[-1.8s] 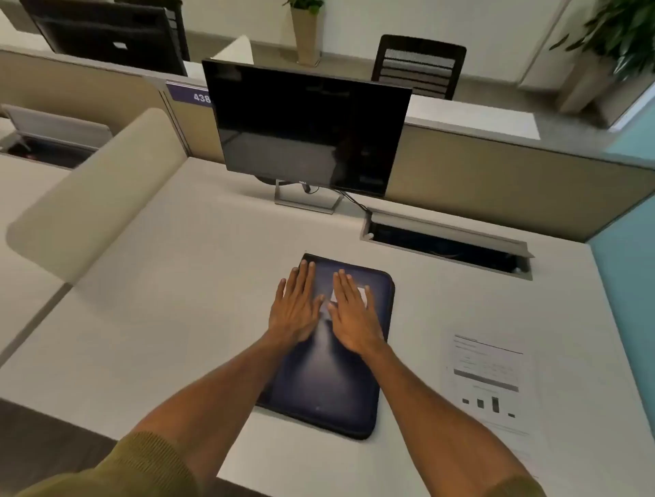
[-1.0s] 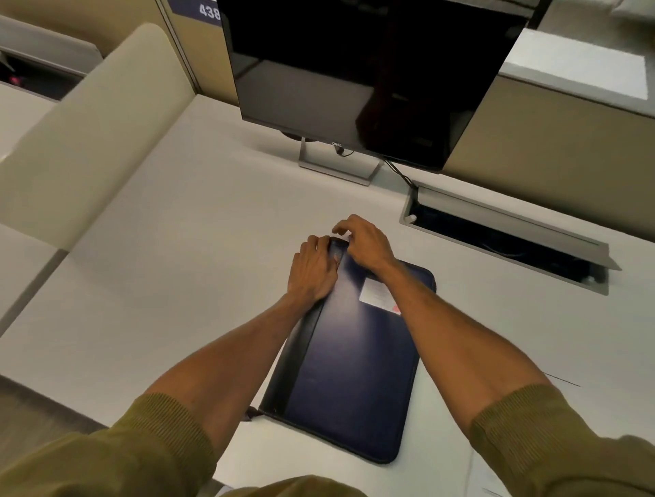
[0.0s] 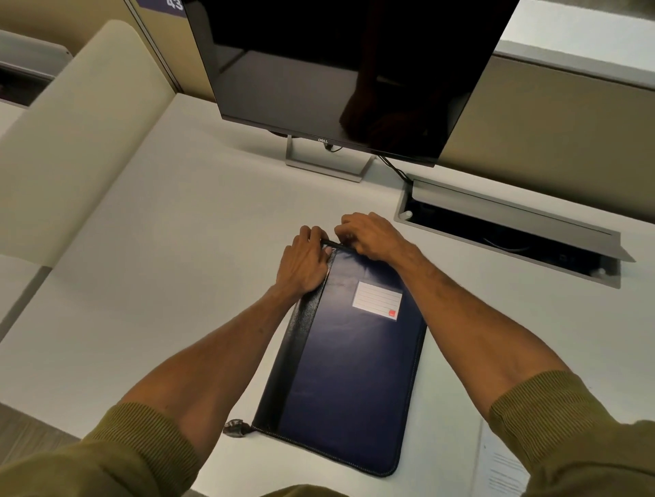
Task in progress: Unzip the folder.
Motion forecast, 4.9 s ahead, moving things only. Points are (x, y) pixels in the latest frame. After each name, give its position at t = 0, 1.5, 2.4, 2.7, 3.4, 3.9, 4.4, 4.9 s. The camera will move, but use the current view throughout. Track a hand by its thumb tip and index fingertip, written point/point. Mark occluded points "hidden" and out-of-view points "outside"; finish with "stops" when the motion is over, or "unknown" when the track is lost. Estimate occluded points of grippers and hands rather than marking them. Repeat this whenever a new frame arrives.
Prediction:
navy blue zippered folder: (343, 355) (344, 351) (345, 354) (346, 356) (354, 357) (352, 363) (347, 369) (344, 370)
left hand: (327, 246)/(323, 239) (406, 270)/(401, 257) (406, 271)/(403, 253) (407, 368)/(419, 356) (410, 371)/(426, 355) (314, 403)/(277, 365) (305, 408)/(278, 368) (300, 414)/(275, 377)
right hand: (351, 240)/(349, 245) (430, 269)/(429, 269) (427, 388)/(421, 388) (424, 381)/(421, 376) (431, 459)/(428, 460) (423, 465)/(419, 462) (323, 467)/(324, 464) (287, 464)/(291, 458)

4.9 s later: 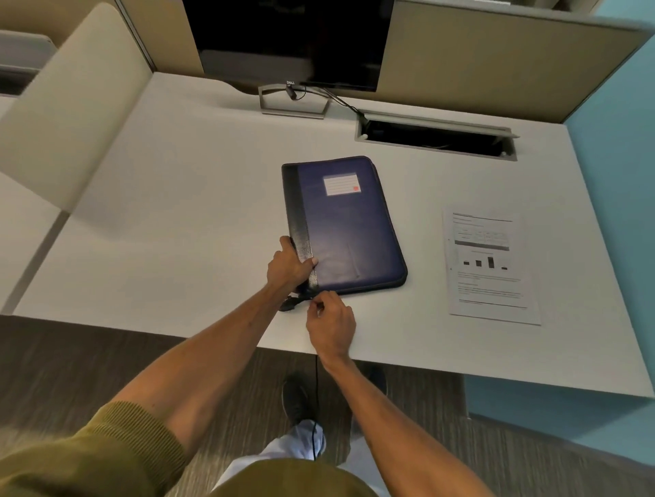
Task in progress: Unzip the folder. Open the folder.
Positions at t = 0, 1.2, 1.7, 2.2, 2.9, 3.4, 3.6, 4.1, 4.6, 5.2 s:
navy blue zippered folder: (343, 225) (347, 226) (364, 228) (380, 222) (336, 224) (324, 228) (321, 225) (321, 227) stops
left hand: (317, 260)/(292, 244) (320, 258)/(294, 240) (334, 249)/(321, 232) (341, 251)/(335, 242) (291, 181)/(282, 148) (270, 214)/(239, 170) (313, 226)/(295, 188) (340, 243)/(322, 217) (336, 244)/(319, 218) (455, 246)/(443, 221)
right hand: (314, 300)/(316, 299) (344, 279)/(341, 293) (416, 267)/(427, 264) (453, 224)/(440, 252) (290, 218)/(288, 211) (343, 275)/(345, 247) (349, 277)/(350, 248) (363, 275)/(361, 245) (362, 275)/(361, 245) (480, 258)/(491, 235)

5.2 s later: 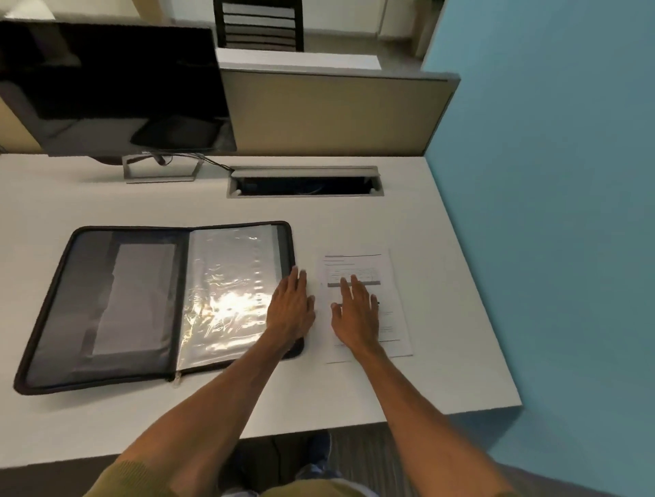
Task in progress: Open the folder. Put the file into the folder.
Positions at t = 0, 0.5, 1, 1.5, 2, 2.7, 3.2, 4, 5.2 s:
printed paper sheets with bar chart: (363, 303) (359, 303) (358, 306) (356, 290) (366, 231) (342, 240) (246, 234) (235, 195) (237, 130)
left hand: (312, 294)/(301, 269) (337, 294)/(320, 281) (327, 290)/(322, 284) (337, 275)/(331, 264) (339, 238)/(330, 224) (316, 248)/(315, 241) (208, 242)/(212, 239) (171, 240)/(178, 235) (217, 237)/(217, 236)
right hand: (337, 301)/(347, 275) (394, 301)/(407, 290) (392, 295)/(391, 295) (389, 278)/(391, 276) (401, 229)/(397, 219) (376, 255)/(373, 248) (277, 225)/(277, 228) (257, 193)/(260, 193) (260, 147)/(258, 146)

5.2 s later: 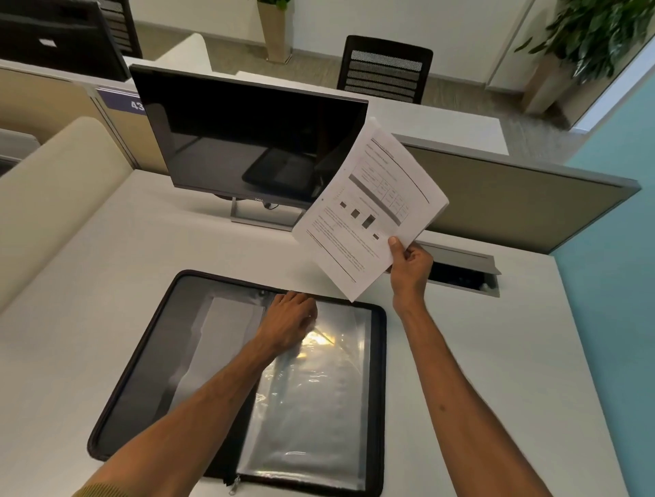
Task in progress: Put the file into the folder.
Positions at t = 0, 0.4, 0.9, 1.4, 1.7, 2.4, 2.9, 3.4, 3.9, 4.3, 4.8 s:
printed paper sheets with bar chart: (368, 211) (341, 212) (328, 235) (337, 247) (338, 248) (340, 248) (328, 265) (330, 292) (329, 295) (328, 308) (321, 329)
left hand: (313, 316)/(314, 313) (321, 316)/(324, 306) (319, 311)/(321, 298) (313, 308)/(314, 300) (308, 302)/(307, 298) (293, 298)/(290, 292) stops
right hand: (392, 238)/(392, 239) (367, 239)/(365, 236) (358, 252)/(356, 250) (366, 261)/(366, 264) (367, 261)/(366, 259) (367, 256)/(365, 250) (354, 264)/(354, 266) (355, 292)/(355, 284) (360, 265)/(356, 265) (366, 283)/(363, 277) (358, 291)/(359, 282)

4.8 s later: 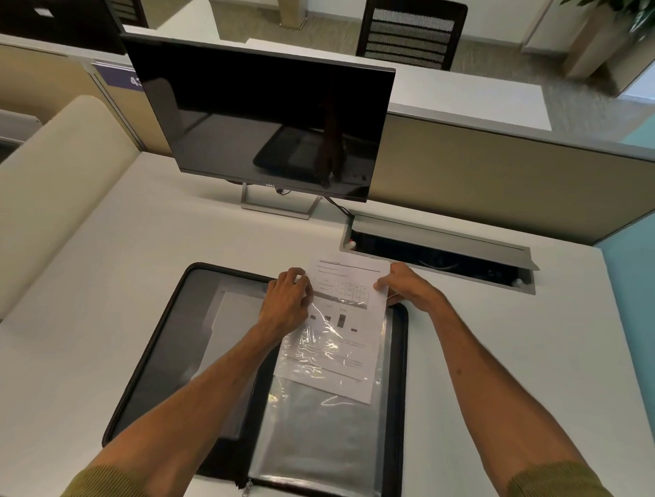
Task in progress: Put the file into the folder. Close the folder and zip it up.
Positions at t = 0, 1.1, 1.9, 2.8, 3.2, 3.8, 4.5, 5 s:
navy blue zippered folder: (270, 380) (270, 380) (270, 380) (270, 380) (270, 380) (267, 382) (277, 416) (328, 427)
printed paper sheets with bar chart: (337, 326) (329, 370) (325, 387) (333, 403) stops
left hand: (309, 296)/(308, 287) (310, 294)/(312, 288) (309, 295)/(311, 292) (270, 348)/(277, 309) (196, 386)/(190, 342) (134, 379)/(127, 348) (173, 361)/(188, 360) (312, 415)/(320, 371)
right hand: (377, 288)/(378, 277) (356, 296)/(346, 293) (352, 312)/(345, 307) (349, 344)/(341, 322) (300, 396)/(294, 354) (238, 424)/(245, 375) (248, 409)/(259, 373) (353, 402)/(357, 402)

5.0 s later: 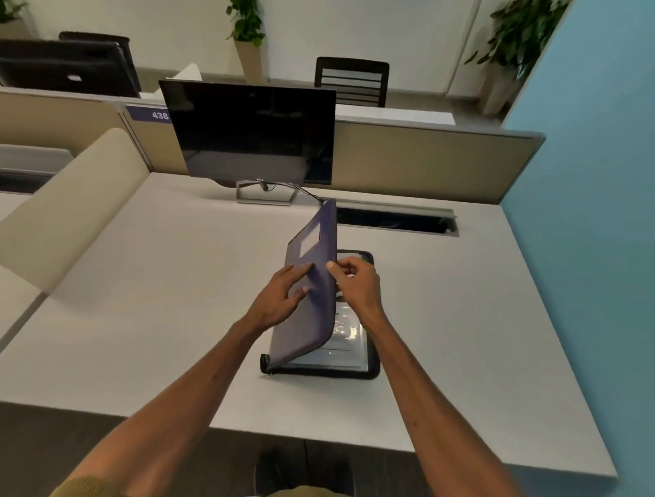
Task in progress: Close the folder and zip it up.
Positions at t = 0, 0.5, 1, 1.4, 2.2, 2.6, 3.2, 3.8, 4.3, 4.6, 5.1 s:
left hand: (307, 285)/(309, 263) (314, 312)/(314, 285) (314, 320)/(314, 291) (303, 318)/(305, 290) (255, 373)/(261, 363) (256, 369)/(262, 365) (262, 365)/(261, 364) (263, 361)/(259, 360) (286, 362)/(278, 362) (283, 363)/(276, 362) (269, 361)/(262, 362)
right hand: (331, 262)/(334, 268) (373, 303)/(375, 300) (318, 332)/(328, 295) (313, 325)/(323, 289) (280, 359)/(289, 365) (255, 380)/(274, 371) (269, 368)/(275, 371) (314, 363)/(323, 361) (305, 368)/(309, 371) (306, 369)/(311, 369) (382, 372)/(381, 380)

